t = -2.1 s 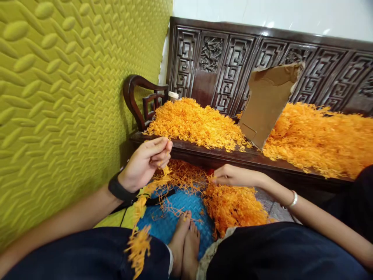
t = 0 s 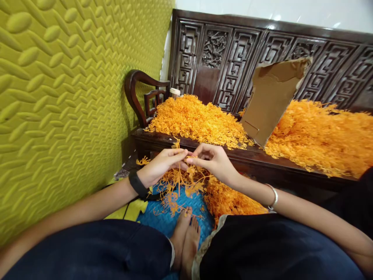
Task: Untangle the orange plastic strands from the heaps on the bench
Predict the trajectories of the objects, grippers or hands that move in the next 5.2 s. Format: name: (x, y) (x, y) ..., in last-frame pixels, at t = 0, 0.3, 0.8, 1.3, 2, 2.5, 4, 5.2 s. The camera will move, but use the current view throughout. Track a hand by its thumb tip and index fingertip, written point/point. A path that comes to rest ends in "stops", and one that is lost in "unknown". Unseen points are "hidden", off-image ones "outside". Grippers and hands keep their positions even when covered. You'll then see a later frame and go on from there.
orange plastic branched strand: (180, 179) (184, 193) (188, 214) (182, 183) (179, 182) (183, 174) (192, 194) (182, 188)
left hand: (192, 156)/(193, 161) (193, 165)/(189, 175) (218, 184)/(210, 196) (191, 150)/(190, 160) (189, 149)/(188, 155) (187, 159)/(183, 146) (200, 201)/(198, 200) (198, 179)/(187, 178)
right hand: (187, 162)/(194, 162) (194, 171)/(198, 170) (221, 191)/(220, 190) (237, 146)/(237, 147) (181, 178)/(192, 173) (190, 155)/(190, 152) (232, 188)/(235, 190) (199, 175)/(197, 172)

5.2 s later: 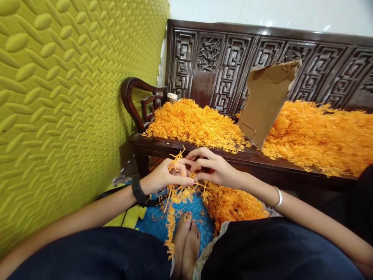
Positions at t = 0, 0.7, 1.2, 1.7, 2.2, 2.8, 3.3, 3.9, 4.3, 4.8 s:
orange plastic branched strand: (178, 192) (178, 220) outside (154, 209) (172, 167) (176, 165) (170, 184) (175, 185) (169, 180) (168, 180)
left hand: (194, 182)/(183, 182) (207, 200)/(190, 206) (216, 254)/(198, 261) (175, 186)/(162, 192) (180, 156)/(181, 160) (185, 159)/(183, 157) (197, 169)/(184, 177) (203, 171)/(189, 180) (192, 161)/(186, 173) (189, 160)/(186, 171)
right hand: (195, 179)/(193, 176) (208, 192)/(215, 193) (251, 248)/(272, 244) (246, 143)/(247, 149) (226, 129)/(226, 130) (188, 152)/(189, 153) (199, 165)/(204, 166) (205, 170)/(211, 169) (227, 147)/(231, 148) (220, 141)/(222, 141)

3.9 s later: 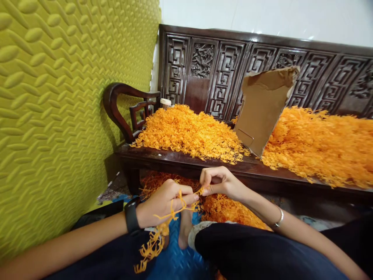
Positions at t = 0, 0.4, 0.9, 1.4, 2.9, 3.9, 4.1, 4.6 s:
orange plastic branched strand: (164, 220) (157, 211) (156, 212) (153, 222) (163, 208) (161, 223) (158, 224) (154, 217)
left hand: (199, 198)/(182, 209) (186, 183)/(179, 199) (182, 183)/(178, 196) (187, 204)/(174, 218) (181, 174)/(190, 170) (193, 216)/(184, 220) (195, 211)/(181, 221) (174, 185)/(162, 199)
right hand: (202, 196)/(209, 194) (226, 161)/(230, 162) (218, 152)/(220, 152) (191, 212)/(196, 217) (210, 158)/(206, 155) (193, 222)/(194, 221) (196, 221)/(199, 223) (221, 195)/(223, 199)

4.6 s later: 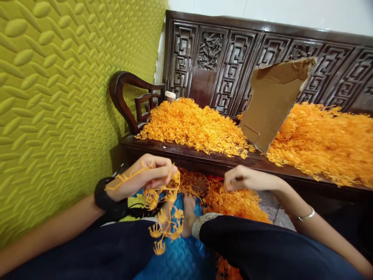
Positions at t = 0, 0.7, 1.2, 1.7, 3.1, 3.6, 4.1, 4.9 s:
orange plastic branched strand: (163, 202) (171, 185) (175, 179) (170, 194) (189, 199) (180, 199) (181, 206) (167, 182)
left hand: (182, 173)/(171, 186) (182, 162)/(182, 158) (191, 180)/(194, 160) (188, 179)/(182, 192) (203, 201)/(207, 190) (194, 175)/(189, 187) (204, 204)/(192, 210) (178, 159)/(180, 162)
right hand: (227, 187)/(228, 191) (198, 161)/(191, 162) (183, 175)/(186, 171) (191, 184)/(196, 186) (204, 200)/(208, 202) (198, 189)/(203, 191) (211, 211)/(217, 215) (226, 146)/(225, 137)

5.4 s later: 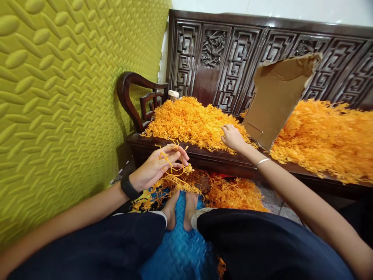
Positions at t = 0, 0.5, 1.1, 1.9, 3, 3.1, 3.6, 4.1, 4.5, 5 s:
orange plastic branched strand: (176, 175) (173, 176) (171, 172) (190, 185) (169, 175) (169, 176) (177, 179) (163, 185) (193, 212) (184, 203)
left hand: (182, 154)/(185, 157) (180, 153)/(182, 153) (180, 154)/(173, 166) (200, 171)/(191, 179) (175, 138)/(183, 135) (175, 137)/(185, 134) (192, 164)/(189, 158) (191, 173)/(187, 175) (196, 176)/(193, 171) (195, 172)/(189, 176)
right hand: (222, 135)/(220, 128) (228, 136)/(226, 132) (186, 176)/(185, 175) (219, 193)/(223, 197) (179, 176)/(176, 166) (173, 179)/(174, 176) (193, 150)/(189, 152) (186, 180)/(191, 170) (188, 166)/(194, 162) (187, 165)/(192, 164)

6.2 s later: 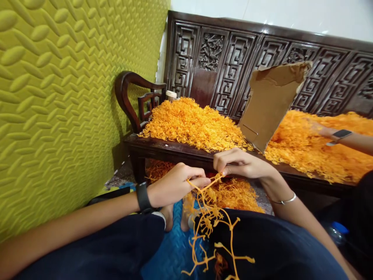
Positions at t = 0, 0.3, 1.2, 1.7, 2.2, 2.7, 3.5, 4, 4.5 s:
orange plastic branched strand: (209, 216) (209, 217) (159, 183) (177, 195) (179, 192) (181, 202) (165, 181) (189, 166) (200, 188)
left hand: (210, 181)/(200, 193) (205, 179)/(196, 191) (181, 150)/(191, 161) (188, 163)/(190, 167) (191, 170)/(181, 175) (189, 195)/(173, 200) (178, 160)/(170, 165) (193, 154)/(193, 147) (211, 167)/(203, 164)
right hand: (221, 174)/(226, 181) (228, 168)/(232, 175) (226, 138)/(228, 128) (202, 161)/(193, 155) (189, 164)/(186, 167) (199, 185)/(200, 190) (205, 130)/(204, 131) (192, 152)/(193, 154) (203, 161)/(204, 159)

